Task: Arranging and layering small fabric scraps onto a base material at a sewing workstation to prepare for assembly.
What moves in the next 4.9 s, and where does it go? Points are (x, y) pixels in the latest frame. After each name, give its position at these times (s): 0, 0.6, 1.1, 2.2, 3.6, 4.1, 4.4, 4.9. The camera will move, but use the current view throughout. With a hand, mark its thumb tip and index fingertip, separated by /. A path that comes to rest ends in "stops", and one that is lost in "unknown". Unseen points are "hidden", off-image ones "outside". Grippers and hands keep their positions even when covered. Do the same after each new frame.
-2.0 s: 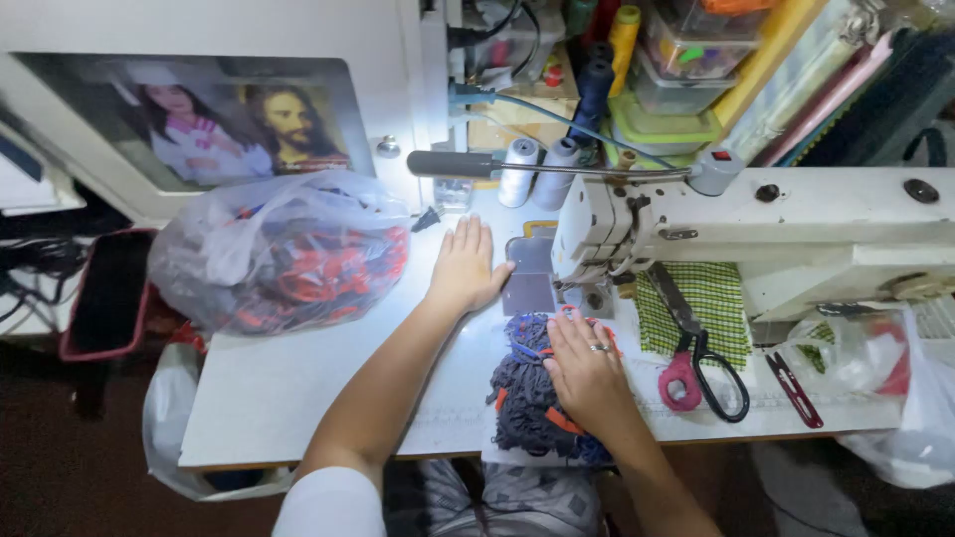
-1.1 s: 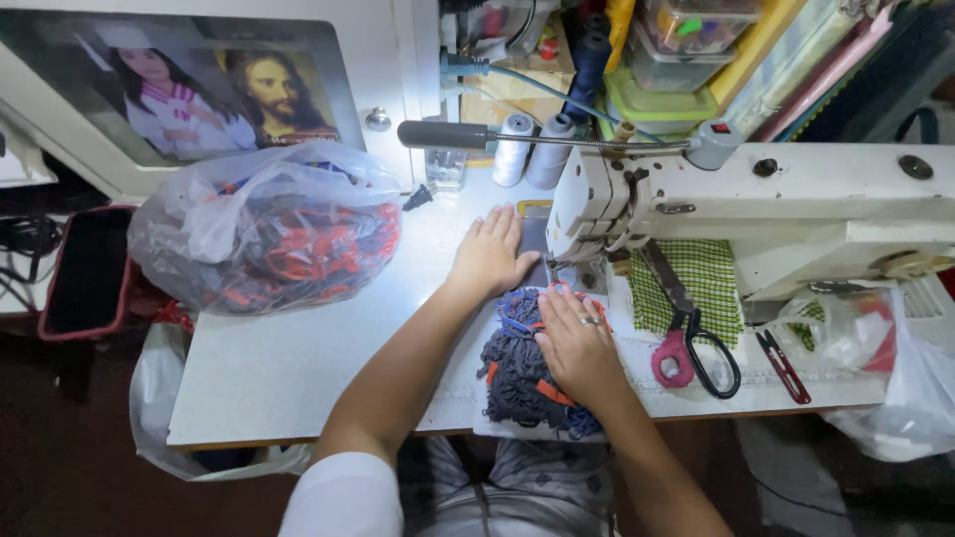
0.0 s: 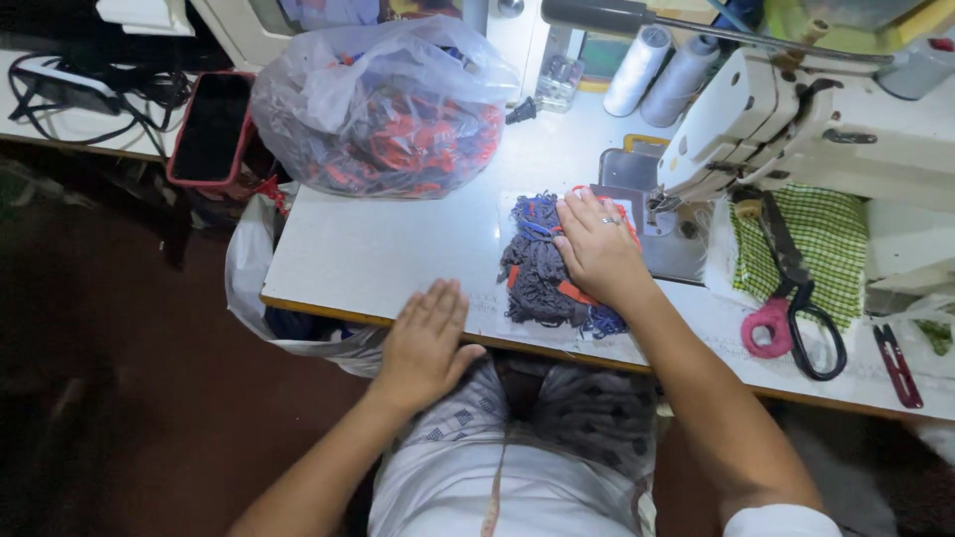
left hand: (484, 348)/(465, 297) (492, 253)/(483, 257) (581, 234)/(585, 226) (521, 188)/(532, 188) (533, 186)/(540, 176) (529, 177)/(539, 173) (567, 207)/(584, 177) (558, 224)/(559, 213)
right hand: (553, 238)/(557, 202) (552, 244)/(555, 208) (609, 215)/(598, 192) (576, 201)/(578, 199) (561, 217)/(544, 210) (553, 223)/(536, 206) (591, 212)/(588, 187) (591, 223)/(591, 219)

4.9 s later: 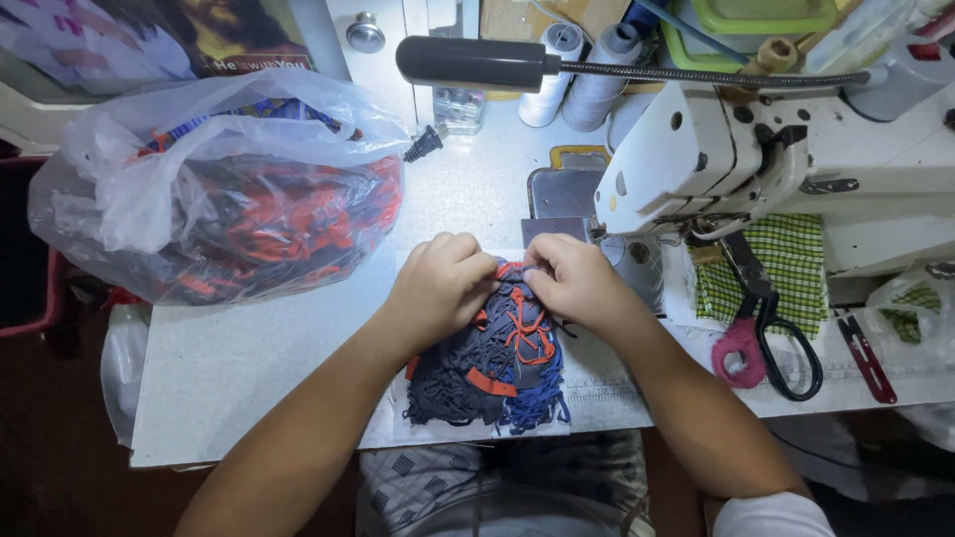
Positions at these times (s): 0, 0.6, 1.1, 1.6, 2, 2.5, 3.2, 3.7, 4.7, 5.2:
pile of navy and red fabric scraps on white base cloth: (486, 346) (486, 354) (484, 330) (483, 327) (482, 330) stops
left hand: (493, 284)/(490, 273) (503, 319)/(524, 286) (494, 286)/(500, 260) (487, 279)/(502, 249) (494, 286)/(500, 263) (499, 290)/(503, 270) (493, 292)/(492, 269) (477, 253)/(475, 238) (446, 242)/(460, 232) (431, 252)/(440, 236)
right hand: (530, 273)/(529, 268) (531, 267)/(528, 267) (547, 261)/(544, 255) (515, 296)/(519, 295) (530, 277)/(528, 271) (513, 273)/(508, 241) (520, 282)/(516, 258) (511, 263)/(512, 251) (521, 248)/(510, 225) (476, 298)/(467, 256)

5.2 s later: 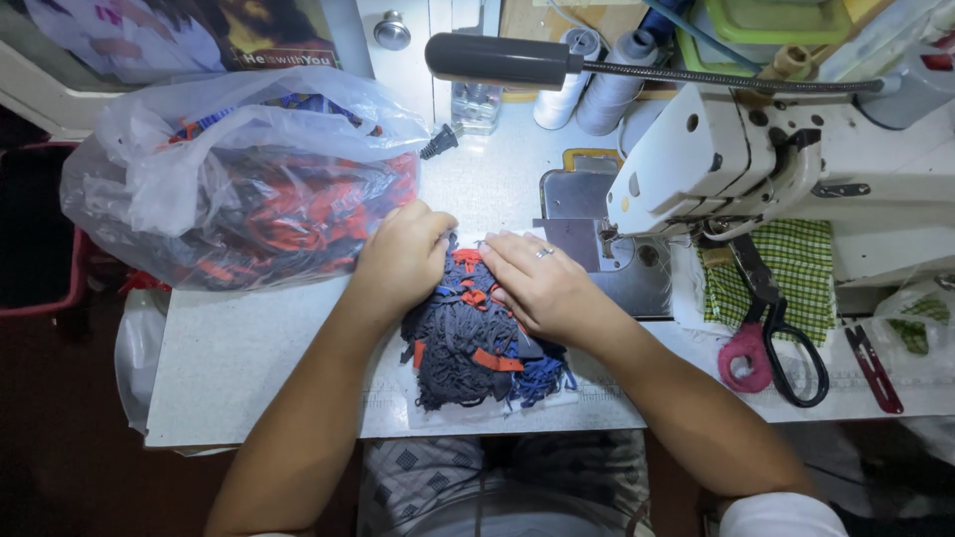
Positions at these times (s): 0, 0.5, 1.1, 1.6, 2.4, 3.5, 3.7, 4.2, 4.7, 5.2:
left hand: (443, 246)/(453, 231) (460, 262)/(465, 239) (469, 253)/(477, 252) (488, 266)/(485, 253) (491, 276)/(492, 250) (429, 179)/(450, 173) (427, 184)/(442, 179) (402, 166)/(433, 170) (436, 180)/(444, 172) (467, 245)/(467, 237)
right hand: (487, 292)/(480, 250) (496, 281)/(486, 243) (500, 275)/(494, 243) (518, 259)/(508, 247) (526, 253)/(524, 247) (477, 280)/(463, 241) (485, 258)/(464, 226) (456, 265)/(440, 237) (444, 264)/(432, 249) (485, 243)/(484, 234)

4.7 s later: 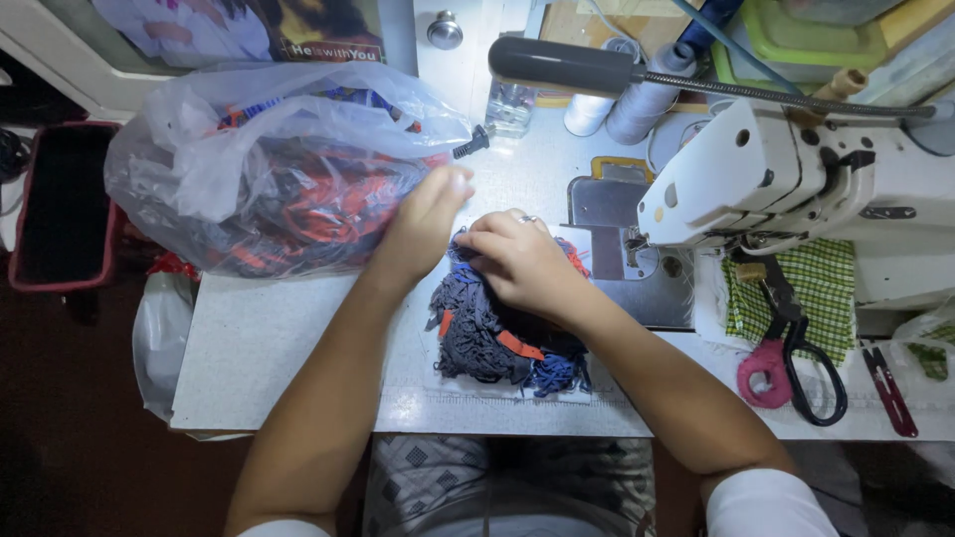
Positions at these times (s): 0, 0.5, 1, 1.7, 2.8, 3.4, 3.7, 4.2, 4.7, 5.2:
pile of navy and red fabric scraps on white base cloth: (504, 316) (509, 317) (508, 316) (504, 318) (503, 308) (504, 311) (507, 314) (506, 292) stops
left hand: (471, 181)/(477, 173) (495, 246)/(494, 239) (484, 237)/(488, 217) (471, 227)/(478, 221) (440, 275)/(447, 250) (430, 248)/(436, 236) (446, 266)/(452, 248) (424, 266)/(441, 249) (425, 257)/(442, 246) (421, 236)/(438, 223)
right hand: (472, 264)/(462, 248) (511, 246)/(510, 236) (507, 247)/(503, 233) (496, 254)/(506, 247) (459, 337)/(443, 311) (468, 324)/(459, 314) (475, 292)/(468, 291) (467, 279)/(458, 271) (475, 287)/(472, 276) (454, 297)/(441, 277)

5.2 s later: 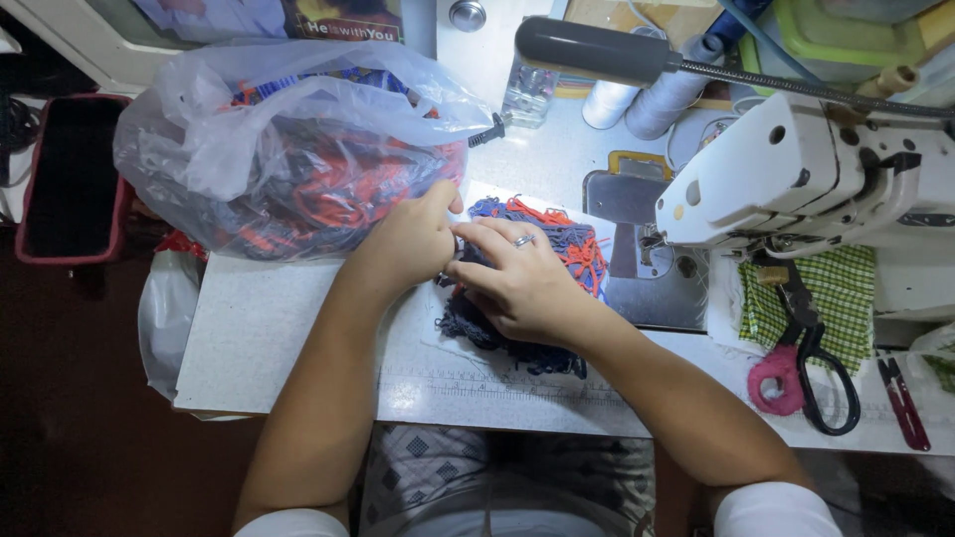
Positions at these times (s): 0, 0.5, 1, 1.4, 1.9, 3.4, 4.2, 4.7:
pile of navy and red fabric scraps on white base cloth: (521, 286) (523, 286) (524, 286) (526, 286) (523, 291) (515, 296) (510, 306) (509, 309)
left hand: (435, 226)/(453, 213) (442, 224)/(450, 218) (445, 226)/(446, 214) (437, 216)/(449, 214) (476, 251)/(474, 205) (506, 227)/(520, 202) (490, 230)/(500, 218) (525, 256)/(528, 246)
right hand: (466, 290)/(453, 269) (461, 296)/(458, 282) (470, 300)/(465, 286) (473, 302)/(462, 277) (482, 286)/(488, 217) (538, 237)/(528, 216) (552, 249)/(553, 232) (557, 264)/(564, 255)

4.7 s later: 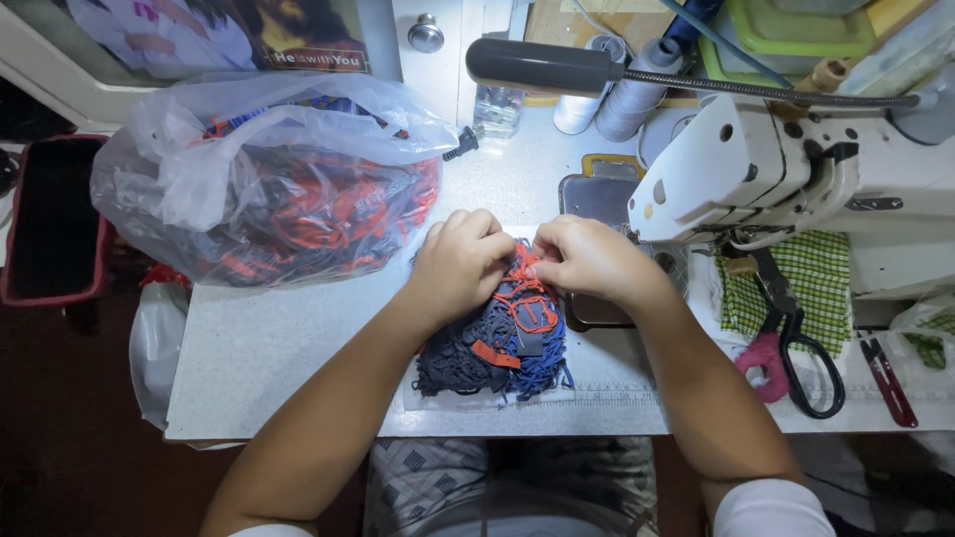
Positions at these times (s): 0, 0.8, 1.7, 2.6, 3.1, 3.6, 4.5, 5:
left hand: (503, 264)/(506, 255) (501, 265)/(508, 264) (503, 267)/(511, 242) (505, 265)/(513, 264) (498, 258)/(512, 247) (523, 288)/(538, 257) (494, 271)/(501, 283) (498, 278)/(508, 274)
right hand: (535, 270)/(542, 261) (531, 252)/(544, 251) (546, 243)/(544, 239) (538, 291)/(546, 273) (525, 263)/(538, 262) (539, 321)/(544, 308) (535, 290)/(542, 291) (536, 287)/(536, 284)

